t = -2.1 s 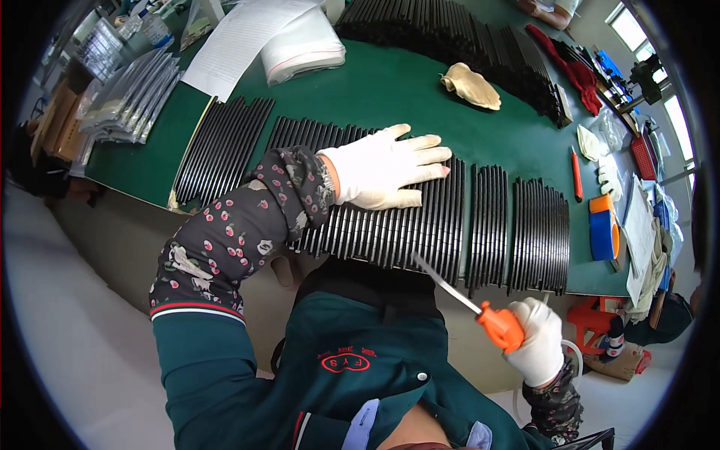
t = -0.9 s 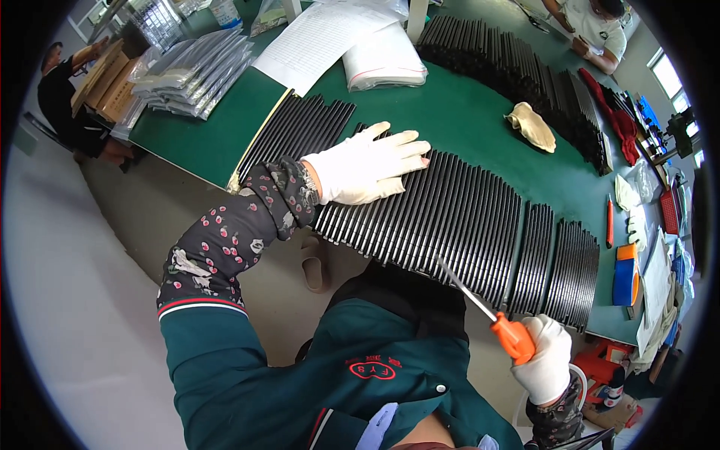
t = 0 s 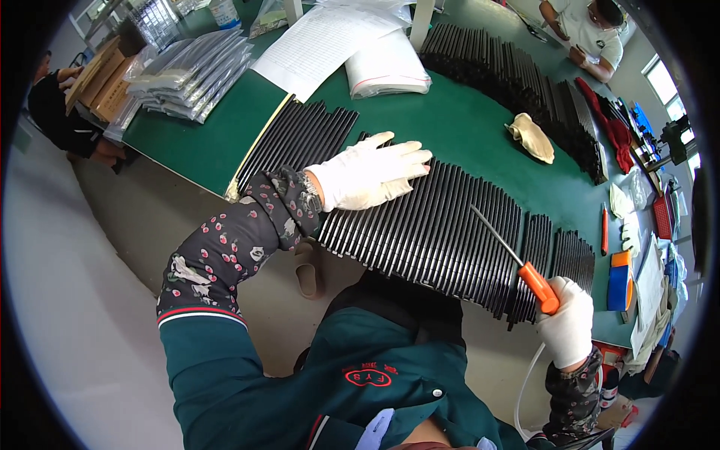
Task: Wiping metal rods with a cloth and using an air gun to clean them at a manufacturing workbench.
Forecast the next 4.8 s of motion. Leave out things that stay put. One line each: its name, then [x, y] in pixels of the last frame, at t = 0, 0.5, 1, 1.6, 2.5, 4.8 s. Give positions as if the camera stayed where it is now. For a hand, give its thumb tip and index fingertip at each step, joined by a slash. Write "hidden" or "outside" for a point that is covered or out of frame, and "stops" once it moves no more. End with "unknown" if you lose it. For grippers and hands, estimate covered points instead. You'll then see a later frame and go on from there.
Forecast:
orange air gun: [539, 287] [536, 294] [497, 330] [536, 341] [531, 346] [550, 360]
row of black metal rods: [436, 225] [439, 224] [437, 224] [459, 237] hidden [506, 261]
left hand: [404, 189]/[421, 169] [404, 195]/[421, 170] [406, 179]/[430, 149] [385, 199]/[417, 167] unknown
right hand: [542, 310]/[546, 301] [536, 317]/[541, 307] [507, 330]/[518, 316] [538, 354]/[544, 338] [531, 361]/[539, 347] [547, 372]/[554, 362]

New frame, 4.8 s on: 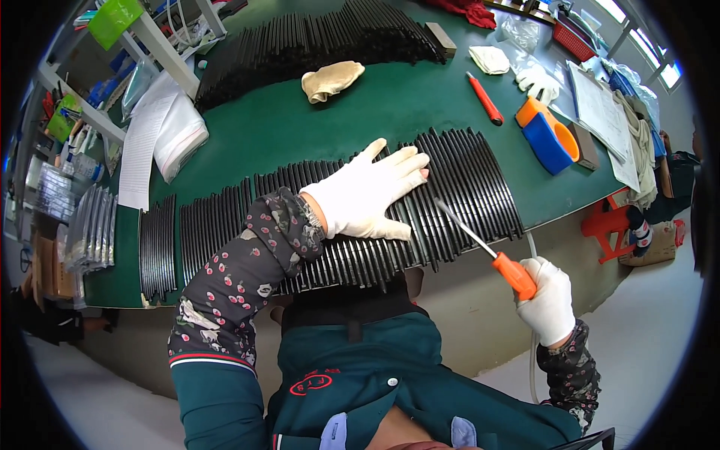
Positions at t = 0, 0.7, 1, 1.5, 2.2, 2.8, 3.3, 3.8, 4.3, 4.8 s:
orange air gun: [514, 274] [532, 248] [508, 219] [488, 191] [459, 178] [487, 202] hidden hidden hidden hidden
row of black metal rods: [349, 223] [406, 223] [440, 228] [440, 228] [440, 228] [440, 228] [391, 212] [384, 212] [391, 213] [392, 213]
left hand: [402, 235]/[421, 170] [386, 225]/[405, 161] [373, 219]/[394, 156] [347, 203]/[386, 150] [375, 217]/[395, 157] [385, 226]/[401, 164] [393, 222]/[419, 170] [460, 159]/[457, 117] [463, 173]/[476, 140] [476, 213]/[497, 178]
right hand: [520, 288]/[520, 274] [523, 235]/[521, 232] [501, 211]/[497, 205] [481, 184]/[475, 179] [446, 162]/[446, 164] [474, 192]/[474, 190] [548, 222]/[554, 215] [545, 237]/[536, 200] [548, 232]/[535, 202] [560, 282]/[534, 255]

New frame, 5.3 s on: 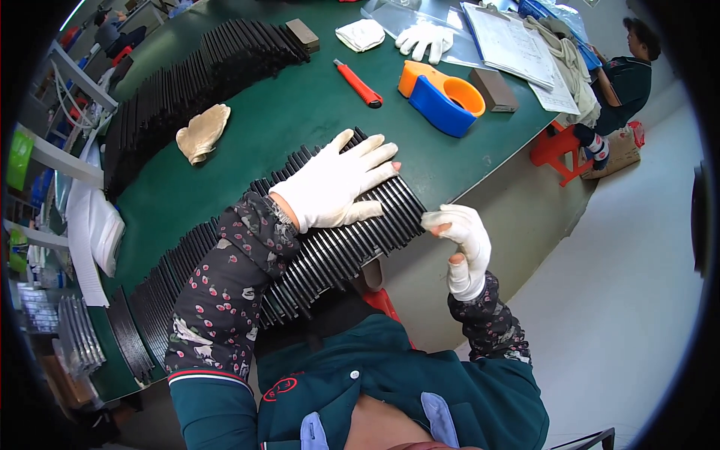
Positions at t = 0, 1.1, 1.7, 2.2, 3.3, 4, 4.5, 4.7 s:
row of black metal rods: [290, 238] [276, 238] [283, 249] [279, 256] [252, 277] [249, 274] [252, 265] [253, 266]
right hand: [450, 259]/[436, 234] [463, 176]/[433, 167] [413, 232]/[414, 174] [381, 262]/[383, 179] [373, 304]/[371, 247] [334, 342]/[300, 296] [347, 393]/[323, 368] [321, 354]/[308, 340]

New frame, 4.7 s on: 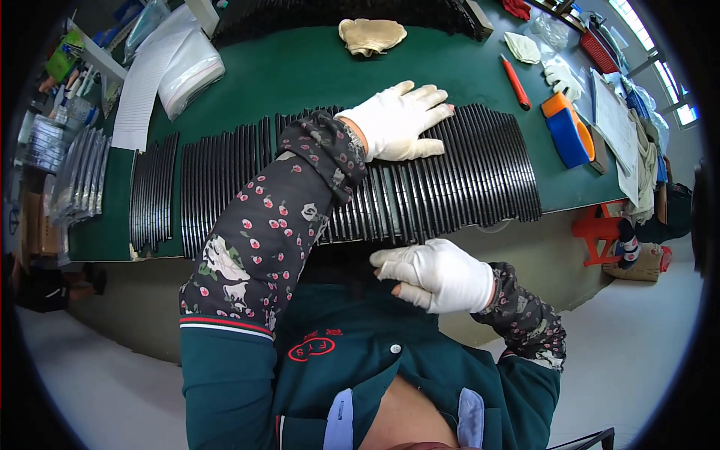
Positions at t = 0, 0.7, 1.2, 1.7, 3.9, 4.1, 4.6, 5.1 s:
row of black metal rods: [360, 180] [335, 178] [338, 182] [297, 183] [258, 187] [264, 186] [290, 176] [310, 178]
left hand: [438, 148]/[448, 106] [371, 166]/[390, 124] [378, 165]/[392, 123] [233, 150]/[230, 98] [244, 289]/[159, 223] [239, 290]/[155, 225] [226, 275]/[160, 212] [215, 266]/[166, 202]
right hand: [396, 296]/[387, 277] [362, 298]/[326, 237] [359, 320]/[310, 289] [336, 267]/[298, 205] [228, 239]/[196, 192] [240, 239]/[212, 184] [309, 315]/[250, 266] [346, 274]/[313, 203]

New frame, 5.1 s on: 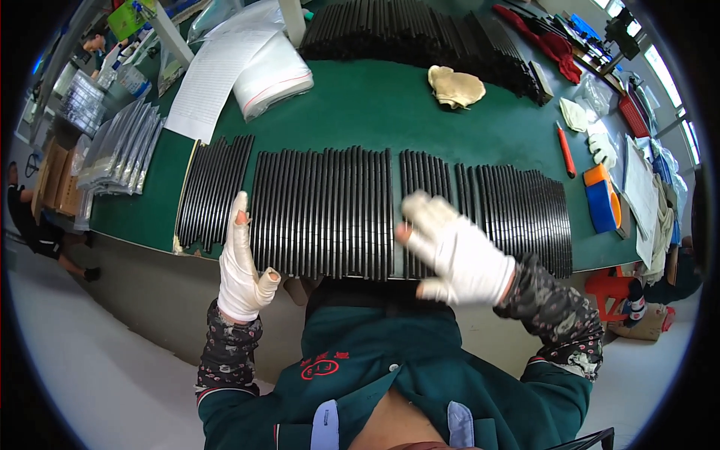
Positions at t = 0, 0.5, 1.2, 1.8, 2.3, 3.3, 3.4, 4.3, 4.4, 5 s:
row of black metal rods: [399, 216] [417, 216] [416, 217] [402, 218] [399, 220] stops
left hand: [281, 281]/[236, 205] [299, 267]/[279, 202] [405, 331]/[431, 285] [425, 321]/[447, 280] [417, 323]/[447, 286] [416, 325]/[443, 286] [418, 329]/[445, 287] [462, 282]/[473, 255] [460, 284]/[472, 257] [452, 314]/[478, 279]
right hand: [415, 308]/[396, 239] [452, 325]/[443, 250] [462, 306]/[464, 228] [413, 301]/[399, 217] [385, 224]/[378, 158] [363, 168]/[363, 121] [379, 153]/[376, 112] [456, 169]/[432, 146] [453, 184]/[431, 155] [504, 113]/[440, 100]

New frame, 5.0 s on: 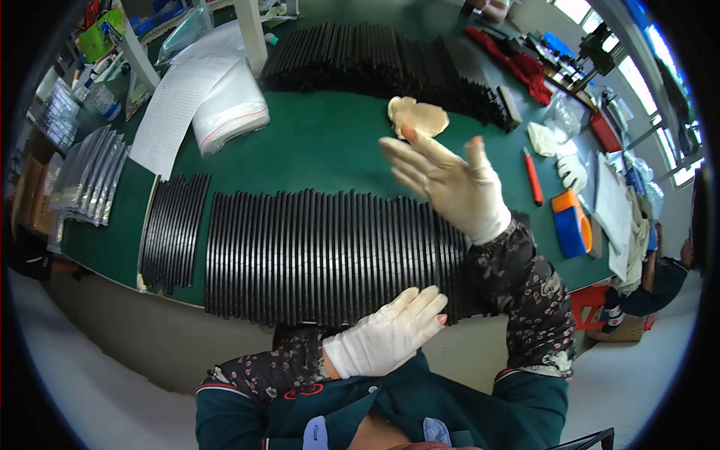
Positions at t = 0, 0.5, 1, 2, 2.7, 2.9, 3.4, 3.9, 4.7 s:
row of black metal rods: [354, 259] [353, 257] [368, 259] [386, 268] [376, 260] [375, 259] [371, 258] [375, 255] [390, 255]
left hand: [414, 348]/[439, 315] [443, 342]/[463, 322] [424, 351]/[457, 319] [420, 222]/[445, 195] [453, 250]/[464, 213] [451, 249]/[464, 214] [447, 243]/[465, 213] [448, 243]/[468, 214] [498, 261]/[515, 241]
right hand: [464, 150]/[398, 135] [414, 271]/[411, 206] [445, 204]/[452, 172] [418, 312]/[423, 246] [419, 382]/[379, 339] [413, 377]/[373, 338] [397, 365]/[364, 319] [401, 394]/[363, 361] [452, 376]/[421, 338]

